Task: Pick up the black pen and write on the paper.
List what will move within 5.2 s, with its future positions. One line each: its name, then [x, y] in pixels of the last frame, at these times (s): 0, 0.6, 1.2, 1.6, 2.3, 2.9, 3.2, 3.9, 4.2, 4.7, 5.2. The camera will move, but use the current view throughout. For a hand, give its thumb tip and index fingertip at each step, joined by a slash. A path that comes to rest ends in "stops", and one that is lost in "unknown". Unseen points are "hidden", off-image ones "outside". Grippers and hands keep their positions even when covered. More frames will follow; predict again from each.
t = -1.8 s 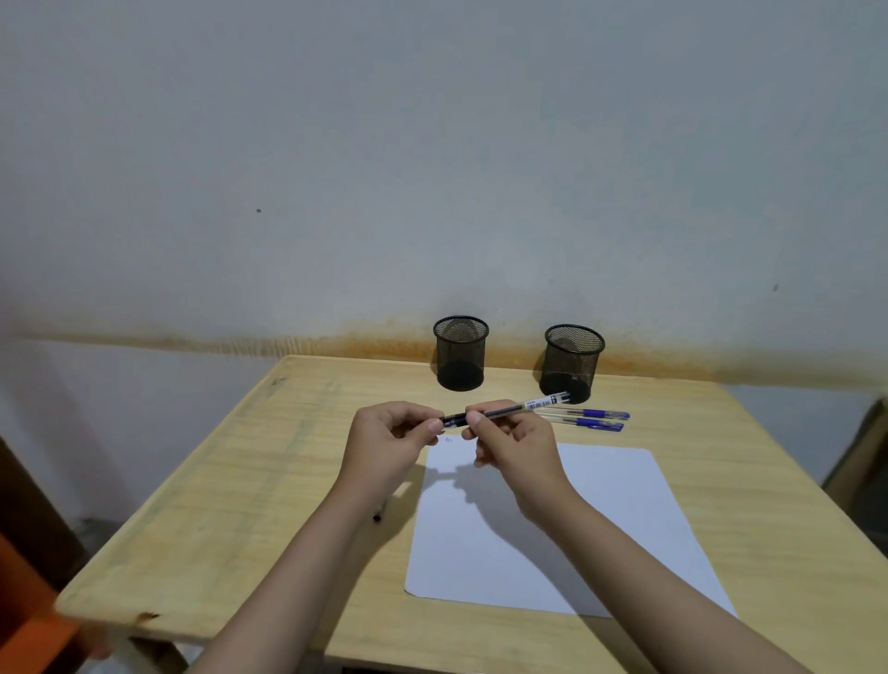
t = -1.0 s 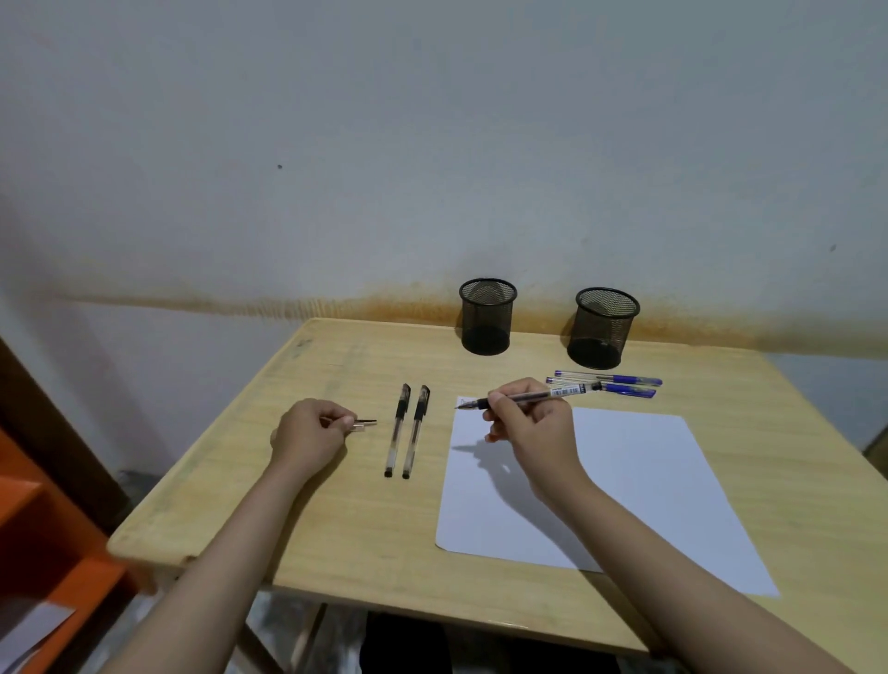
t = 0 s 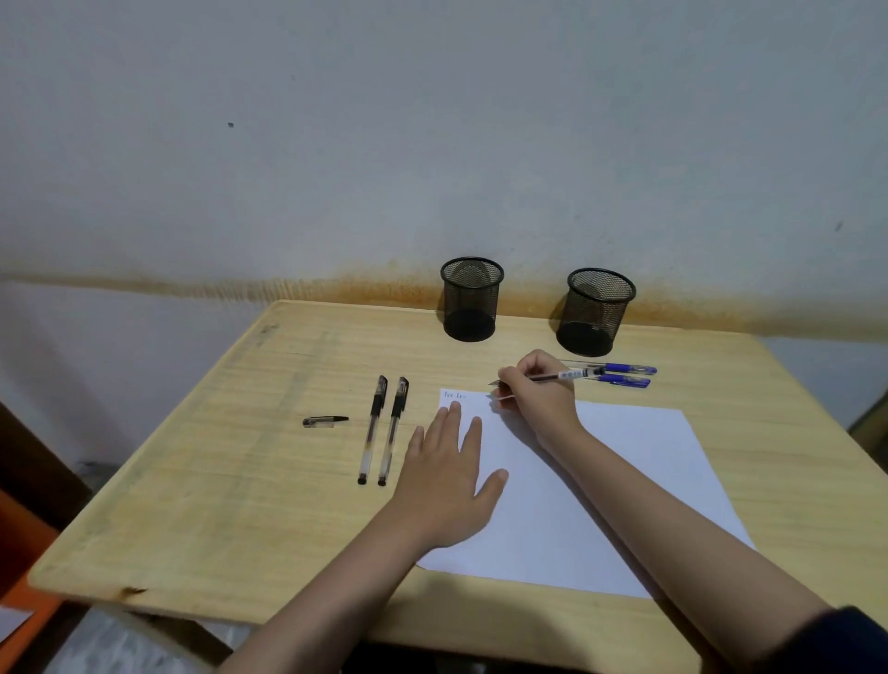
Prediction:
black gel pen: [547, 377] [521, 369] [520, 368] [522, 368] [541, 365] [554, 361] [533, 372] [478, 397] [476, 399] [449, 449] [421, 439]
black pen cap: [325, 420] [325, 420] [325, 420] [325, 420] [325, 420] [325, 420] [325, 420] [361, 404] [403, 401] [410, 411] [426, 392]
left hand: [499, 466]/[475, 411] [500, 467]/[477, 408] [499, 468]/[476, 407] [500, 465]/[476, 407] [501, 469]/[477, 411] [507, 471]/[477, 412] [446, 422]/[430, 385] [349, 408]/[362, 403] [390, 402]/[406, 394] [388, 403]/[411, 394] [357, 419]/[353, 389]
right hand: [500, 370]/[510, 378] [485, 374]/[495, 380] [483, 375]/[494, 380] [489, 375]/[500, 382] [496, 356]/[512, 373] [514, 344]/[518, 359] [500, 358]/[497, 371] [450, 393]/[451, 398] [446, 394]/[448, 396] [432, 445]/[426, 429] [411, 420]/[425, 399]

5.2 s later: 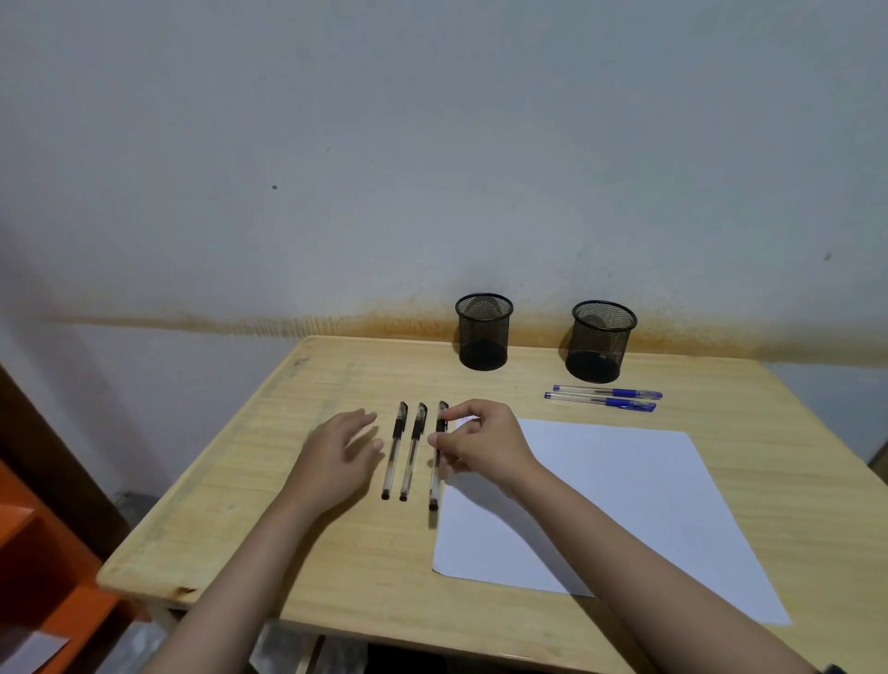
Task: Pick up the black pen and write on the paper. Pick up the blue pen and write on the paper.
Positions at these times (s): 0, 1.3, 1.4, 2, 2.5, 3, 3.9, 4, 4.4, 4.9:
blue gel pen: [599, 400] [595, 397] [593, 398] [564, 376] [591, 406] [547, 434] [576, 416] [576, 416] [591, 408] [597, 406]
blue pen cap: [641, 406] hidden hidden [541, 423] [528, 428] [485, 449] [354, 462] stops
left hand: [381, 440]/[376, 413] [374, 448]/[370, 420] [371, 450]/[367, 422] [428, 423]/[421, 400] [545, 435]/[552, 421] [481, 458]/[499, 449] [355, 462]/[357, 459] [354, 462]/[355, 455] [412, 437]/[404, 414] [532, 489]/[504, 435]
right hand: [429, 439]/[441, 420] [592, 400]/[587, 396] [592, 401]/[584, 403] [564, 371]/[565, 366] [560, 406]/[552, 413] [511, 432]/[502, 439] [542, 412]/[533, 414] [537, 414]/[530, 416] [549, 413]/[546, 408] [554, 401]/[555, 405]

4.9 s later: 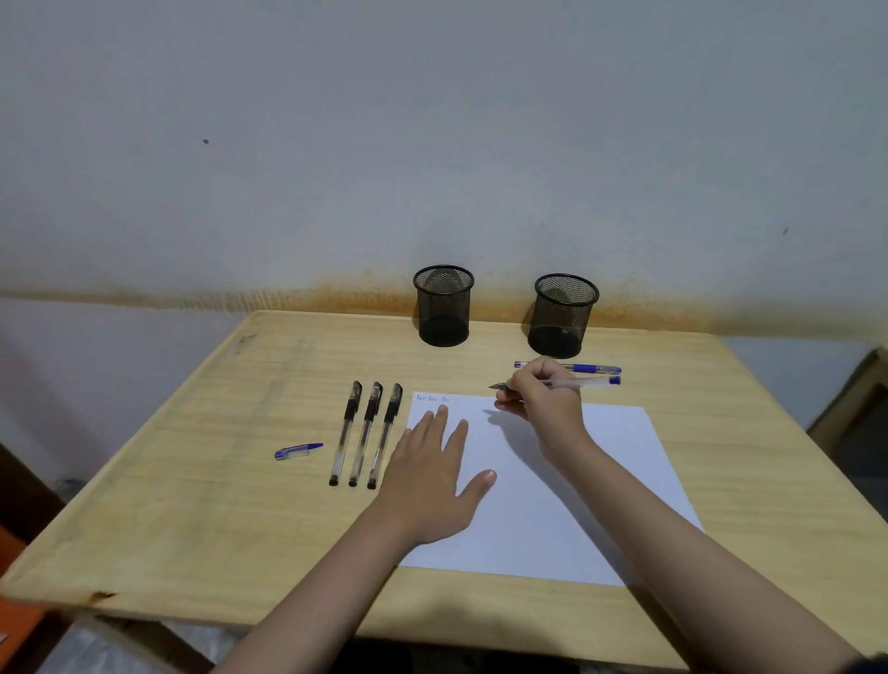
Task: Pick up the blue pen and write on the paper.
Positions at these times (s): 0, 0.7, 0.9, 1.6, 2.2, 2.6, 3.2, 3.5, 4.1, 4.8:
blue gel pen: [555, 384] [499, 372] [500, 373] [503, 372] [509, 372] [524, 370] [495, 391] [449, 419] [437, 415] [470, 413]
blue pen cap: [297, 450] [297, 450] [297, 450] [297, 450] [297, 450] [297, 450] [295, 451] [294, 452] [363, 417] [397, 411]
left hand: [488, 469]/[461, 414] [488, 470]/[463, 411] [488, 469]/[464, 411] [488, 469]/[465, 410] [489, 469]/[466, 410] [494, 473]/[467, 432] [340, 439]/[342, 409] [293, 459]/[298, 444] [348, 420]/[358, 406] [392, 415]/[407, 400]
right hand: [513, 378]/[513, 383] [469, 376]/[479, 384] [468, 380]/[477, 384] [473, 380]/[482, 382] [481, 379]/[491, 382] [482, 358]/[496, 372] [456, 376]/[461, 392] [413, 409]/[422, 421] [415, 408]/[408, 407] [445, 404]/[439, 402]

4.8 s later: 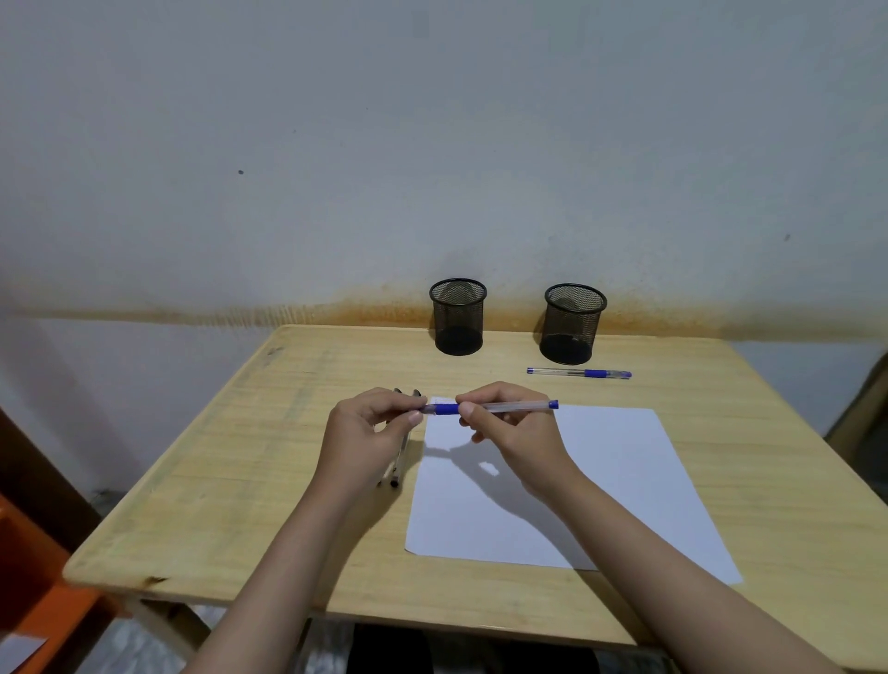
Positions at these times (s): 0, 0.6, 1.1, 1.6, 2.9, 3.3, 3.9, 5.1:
blue gel pen: [486, 407] [535, 452] [698, 458] [702, 470] stops
blue pen cap: [419, 410] [488, 411] [673, 415] [676, 425] stops
blue gel pen: [579, 372] [579, 372] [579, 372] [579, 372] [606, 403] [592, 421] [584, 405] [533, 371]
blue pen cap: [619, 374] [619, 374] [619, 374] [619, 374] [550, 425] [525, 429] [351, 417] [339, 435]
left hand: [414, 415]/[427, 400] [474, 405]/[492, 396] [548, 484]/[535, 442] [549, 485]/[536, 443] [557, 467]/[531, 402] [524, 434]/[527, 416] [352, 421]/[344, 405] [505, 461]/[487, 414]
right hand: [463, 403]/[457, 401] [528, 431]/[509, 421] [693, 443]/[687, 444] [684, 430]/[691, 432] [571, 407]/[576, 405] [552, 415]/[561, 425] [542, 400]/[544, 405] [489, 381]/[504, 384]

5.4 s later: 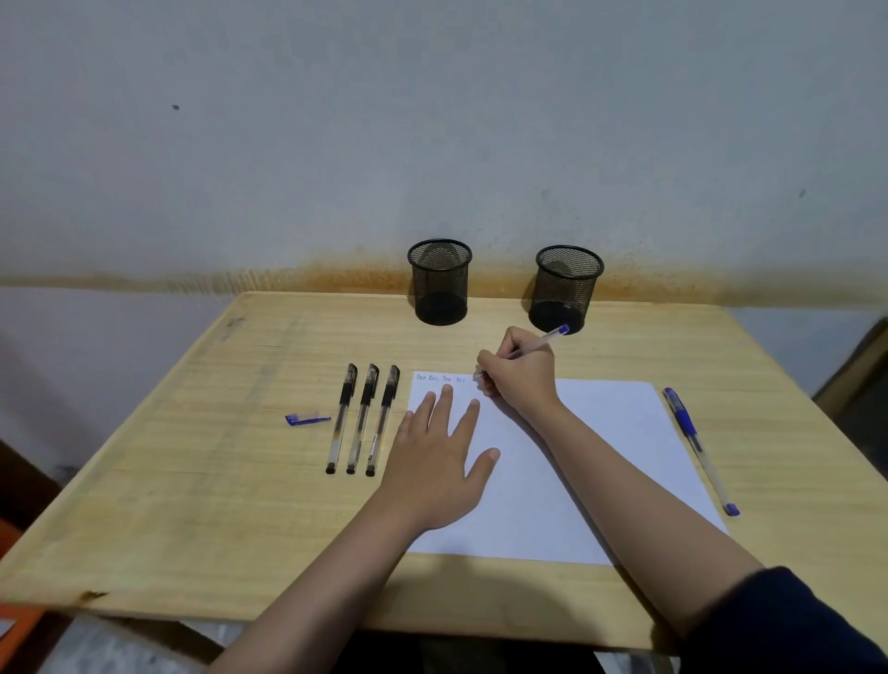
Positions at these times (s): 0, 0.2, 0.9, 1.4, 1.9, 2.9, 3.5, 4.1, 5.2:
blue gel pen: [524, 350] [519, 352] [520, 351] [523, 350] [543, 347] [465, 374] [478, 373] [511, 408] [708, 445]
blue pen cap: [305, 420] [305, 420] [305, 420] [305, 420] [305, 420] [302, 417] [384, 383] [448, 400] [691, 403]
left hand: [492, 446]/[475, 392] [492, 446]/[475, 392] [492, 446]/[475, 392] [492, 446]/[475, 392] [494, 448]/[475, 395] [306, 419]/[310, 410] [382, 389]/[396, 377] [430, 394]/[453, 387] [509, 453]/[497, 413]
right hand: [486, 355]/[497, 362] [484, 357]/[492, 362] [486, 357]/[497, 362] [491, 357]/[503, 362] [499, 347]/[513, 355] [433, 372]/[431, 378] [442, 375]/[448, 379] [472, 413]/[478, 401] [711, 433]/[700, 437]

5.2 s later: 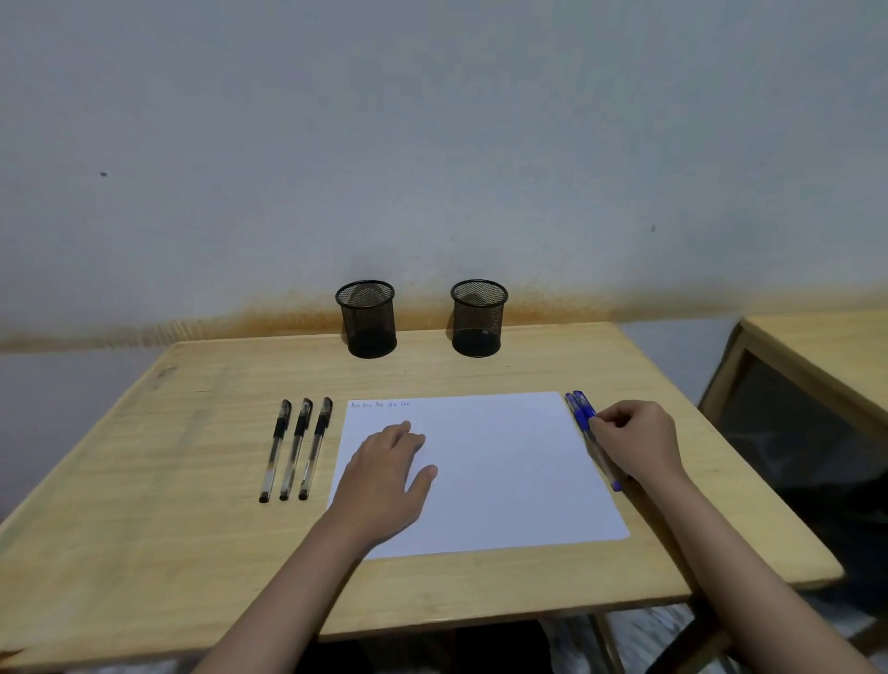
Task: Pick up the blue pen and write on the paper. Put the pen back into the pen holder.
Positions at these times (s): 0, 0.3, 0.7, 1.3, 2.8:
black gel pen: [315, 449] [315, 449] [317, 441] [304, 419] [368, 275]
black pen cap: [326, 410] [326, 410] [325, 410] [319, 397] [379, 253]
pair of black gel pens: [284, 450] [284, 450] [287, 442] [297, 422] [362, 276]
blue gel pen: [592, 441] [592, 441] [592, 437] [590, 418] [469, 287]
blue pen cap: [572, 404] [572, 404] [574, 403] [569, 399] [471, 262]
blue gel pen: [599, 436] [603, 436] [601, 434] [597, 413] [480, 295]
blue pen cap: [581, 402] [581, 401] [582, 400] [575, 392] [481, 268]
left hand: [432, 462]/[422, 430] [417, 446]/[403, 408] [330, 425]/[275, 423] [304, 430]/[298, 422] [368, 277]/[350, 247]
right hand: [601, 426]/[593, 430] [592, 405]/[600, 412] [581, 417]/[597, 428] [593, 417]/[598, 426] [473, 275]/[469, 275]

